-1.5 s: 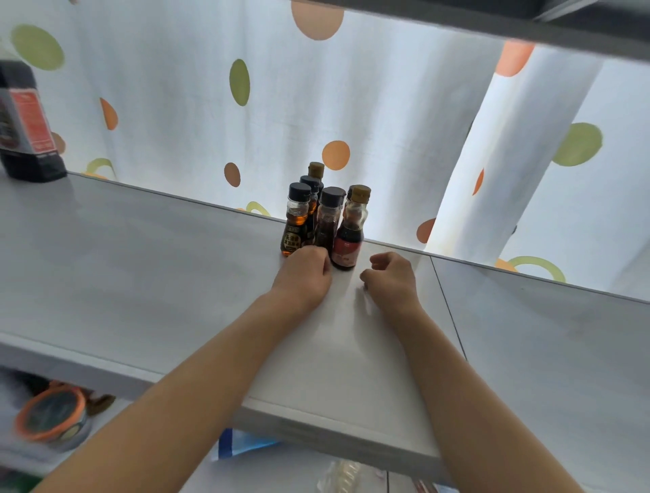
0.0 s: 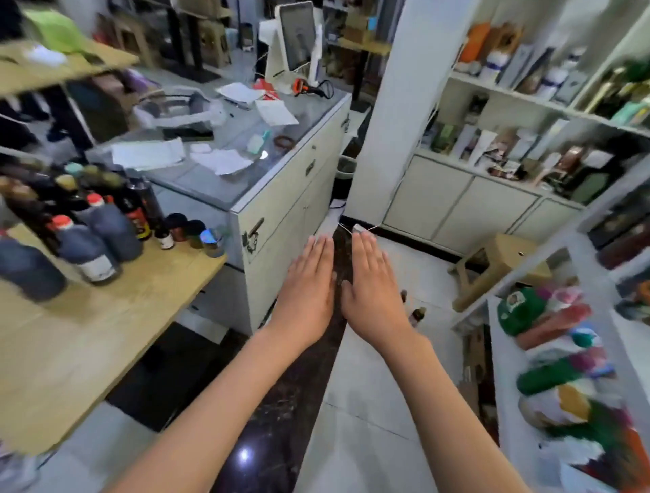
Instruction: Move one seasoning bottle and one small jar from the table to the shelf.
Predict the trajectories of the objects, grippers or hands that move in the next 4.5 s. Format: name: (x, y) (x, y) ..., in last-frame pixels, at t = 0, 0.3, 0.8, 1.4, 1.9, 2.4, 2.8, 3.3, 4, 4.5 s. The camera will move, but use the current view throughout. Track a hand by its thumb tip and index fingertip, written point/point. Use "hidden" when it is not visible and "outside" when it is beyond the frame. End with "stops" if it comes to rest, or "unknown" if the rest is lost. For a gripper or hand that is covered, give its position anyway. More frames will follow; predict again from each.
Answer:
small dark bottle with white label: (164, 237) (164, 237) (164, 237) (164, 237) (160, 242) (168, 270) (235, 279) (498, 330) outside outside
small jar with blue lid: (212, 242) (212, 242) (212, 242) (205, 241) (206, 242) (216, 249) (268, 276) (548, 350) outside outside
left hand: (330, 268)/(324, 232) (195, 277)/(186, 250) (157, 266)/(146, 253) (154, 223)/(143, 210) (160, 235)/(157, 226) (167, 263)/(164, 254) (233, 271)/(235, 254) (531, 322)/(526, 297) outside outside
right hand: (350, 276)/(359, 229) (217, 279)/(219, 237) (181, 261)/(188, 239) (199, 247)/(208, 234) (201, 245)/(206, 239) (205, 253)/(214, 246) (257, 276)/(269, 268) (567, 359)/(581, 350) outside outside

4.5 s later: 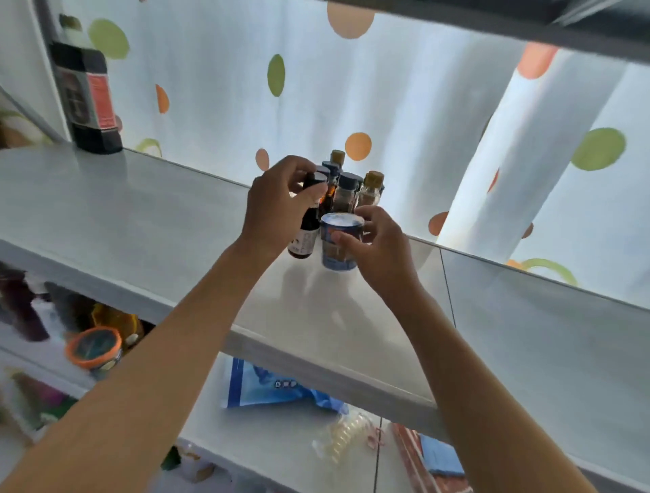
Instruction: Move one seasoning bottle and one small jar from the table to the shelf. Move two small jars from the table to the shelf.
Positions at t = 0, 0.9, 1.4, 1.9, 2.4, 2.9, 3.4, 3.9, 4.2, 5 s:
small dark bottle with white label: (309, 219) (306, 208) (313, 206) stops
small jar with blue lid: (340, 241) (339, 234) (337, 232) (340, 226) stops
left hand: (324, 186)/(315, 172) (312, 217)/(306, 195) (319, 217)/(306, 196) (314, 252)/(298, 214) outside unknown
right hand: (333, 233)/(351, 214) (344, 237)/(352, 213) (340, 234)/(355, 212) (349, 245)/(359, 232) outside/(180, 465) unknown

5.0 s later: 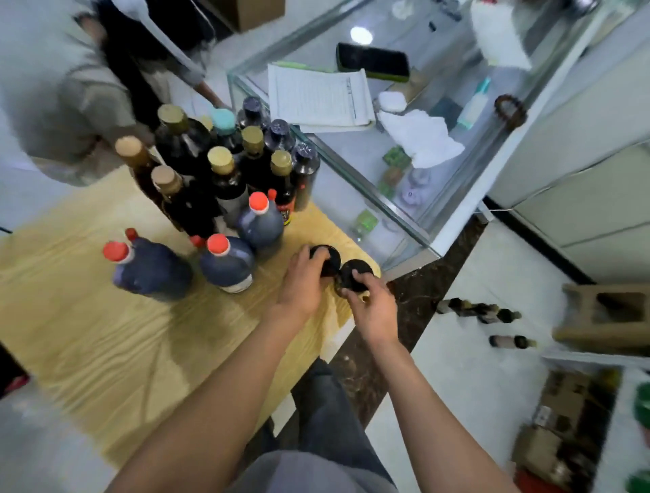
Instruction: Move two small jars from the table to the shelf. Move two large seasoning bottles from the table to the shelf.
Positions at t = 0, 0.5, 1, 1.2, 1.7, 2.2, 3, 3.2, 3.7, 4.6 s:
small red jar with black lid: (325, 261) (374, 326) outside outside hidden hidden hidden hidden hidden hidden
small green jar with black lid: (354, 278) (408, 353) outside outside hidden hidden hidden hidden hidden hidden
left hand: (328, 278)/(327, 258) (384, 364)/(379, 320) outside outside unknown
right hand: (343, 291)/(352, 276) (397, 381)/(411, 358) outside outside unknown

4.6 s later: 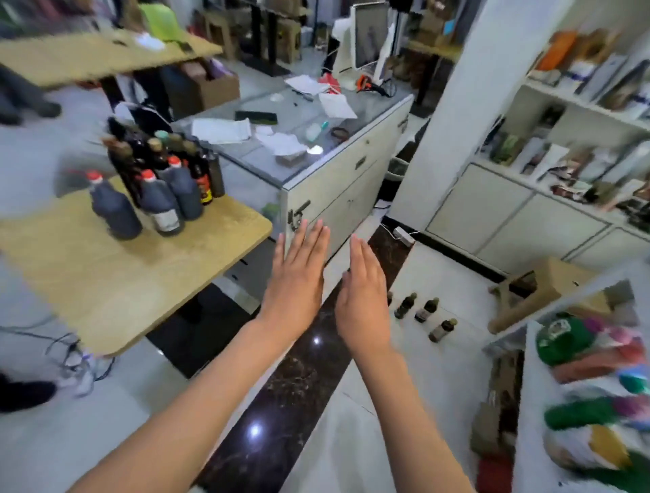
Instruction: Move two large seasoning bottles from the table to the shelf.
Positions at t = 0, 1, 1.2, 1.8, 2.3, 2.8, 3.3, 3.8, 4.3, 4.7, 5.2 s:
dark vinegar jug with red cap: (115, 208) (115, 208) (105, 208) (104, 217) (130, 219) (246, 203) (444, 198) (634, 177) outside outside outside
dark vinegar jug with red cap: (160, 204) (160, 204) (149, 203) (151, 211) (162, 224) (269, 218) (468, 230) outside outside outside outside
left hand: (317, 267)/(321, 222) (92, 196)/(79, 189) (95, 184)/(83, 185) (94, 188)/(77, 200) (124, 194)/(114, 189) (248, 180)/(244, 172) (473, 178)/(474, 172) outside outside outside outside
right hand: (352, 276)/(358, 235) (136, 186)/(147, 171) (142, 183)/(153, 173) (131, 191)/(139, 187) (147, 198)/(147, 195) (260, 188)/(260, 181) (483, 185)/(490, 186) outside outside outside outside

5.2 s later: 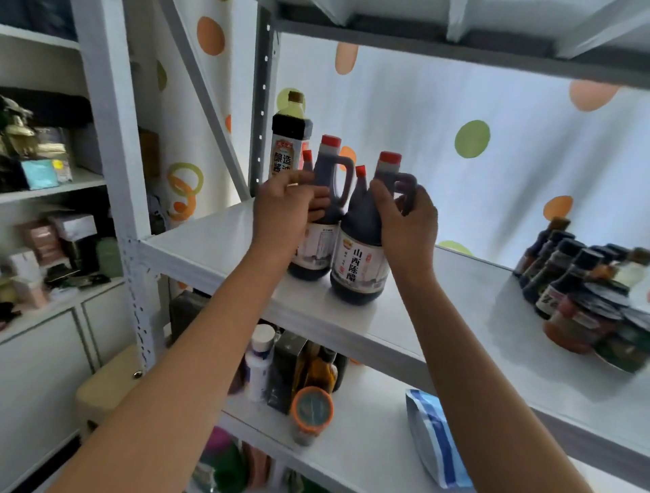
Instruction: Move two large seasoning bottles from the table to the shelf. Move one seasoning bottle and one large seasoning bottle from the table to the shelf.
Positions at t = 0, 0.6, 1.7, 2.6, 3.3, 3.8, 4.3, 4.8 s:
dark vinegar jug with red cap: (318, 215) (321, 196) (320, 171) (325, 163) stops
dark vinegar jug with red cap: (366, 234) (361, 216) (354, 183) (361, 173) stops
left hand: (313, 189)/(311, 173) (329, 218)/(306, 189) (327, 190)/(303, 170) (299, 256)/(285, 240) outside unknown
right hand: (377, 182)/(385, 187) (342, 237)/(376, 204) (341, 195)/(369, 174) (344, 256)/(359, 237) outside/(212, 460) unknown

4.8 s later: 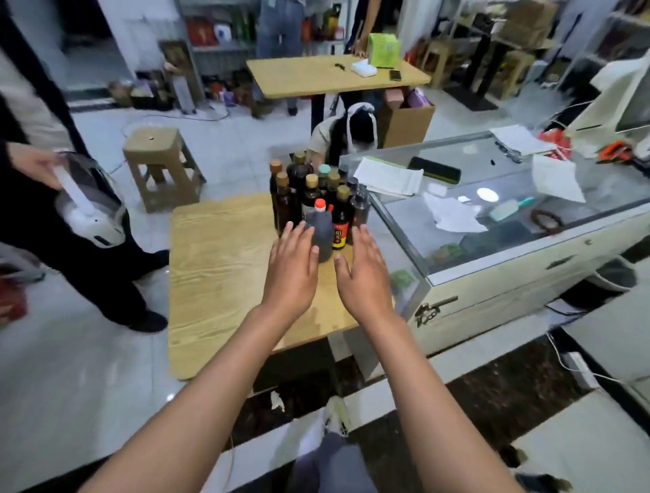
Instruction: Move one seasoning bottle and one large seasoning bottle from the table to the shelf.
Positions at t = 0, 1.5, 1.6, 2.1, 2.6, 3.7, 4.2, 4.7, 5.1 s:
dark vinegar jug with red cap: (320, 231) (313, 251) (313, 253) (408, 306) outside hidden hidden hidden hidden
tall amber bottle with tan cap: (285, 201) (282, 204) (288, 206) (393, 260) outside hidden hidden hidden hidden
left hand: (315, 244)/(311, 224) (294, 197)/(286, 197) (300, 198)/(293, 203) (417, 241)/(404, 239) outside unknown
right hand: (340, 253)/(356, 225) (305, 209)/(302, 231) (311, 211)/(310, 232) (435, 241)/(447, 286) outside unknown

